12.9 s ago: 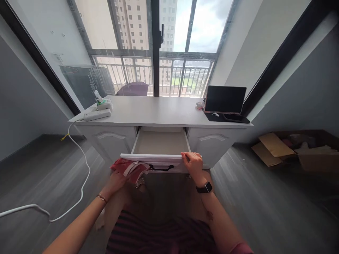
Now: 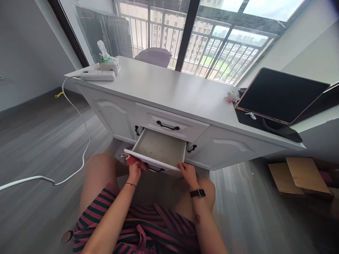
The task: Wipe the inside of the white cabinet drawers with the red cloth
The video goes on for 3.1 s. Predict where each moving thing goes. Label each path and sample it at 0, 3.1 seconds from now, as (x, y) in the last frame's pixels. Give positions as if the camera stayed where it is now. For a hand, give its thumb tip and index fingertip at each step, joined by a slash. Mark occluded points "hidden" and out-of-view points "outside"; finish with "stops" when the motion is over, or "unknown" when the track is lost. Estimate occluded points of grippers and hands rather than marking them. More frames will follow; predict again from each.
white drawer with black handle: (154, 166) (162, 140)
right hand: (179, 161)/(178, 167) (172, 160)/(171, 159)

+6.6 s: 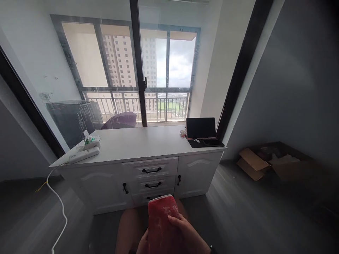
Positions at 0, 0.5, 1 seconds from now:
red patterned cloth: (163, 224) (154, 229) (157, 228)
right hand: (169, 218)/(165, 214) (156, 224)/(156, 217) (162, 218)/(159, 218)

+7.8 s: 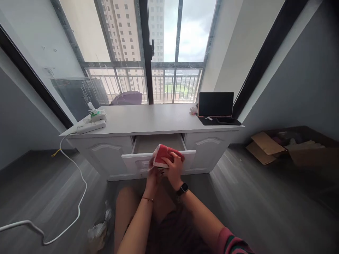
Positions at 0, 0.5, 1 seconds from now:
red patterned cloth: (166, 156) (151, 161) (133, 167)
left hand: (159, 164)/(161, 163) (158, 166)/(159, 167) (140, 198)/(136, 195)

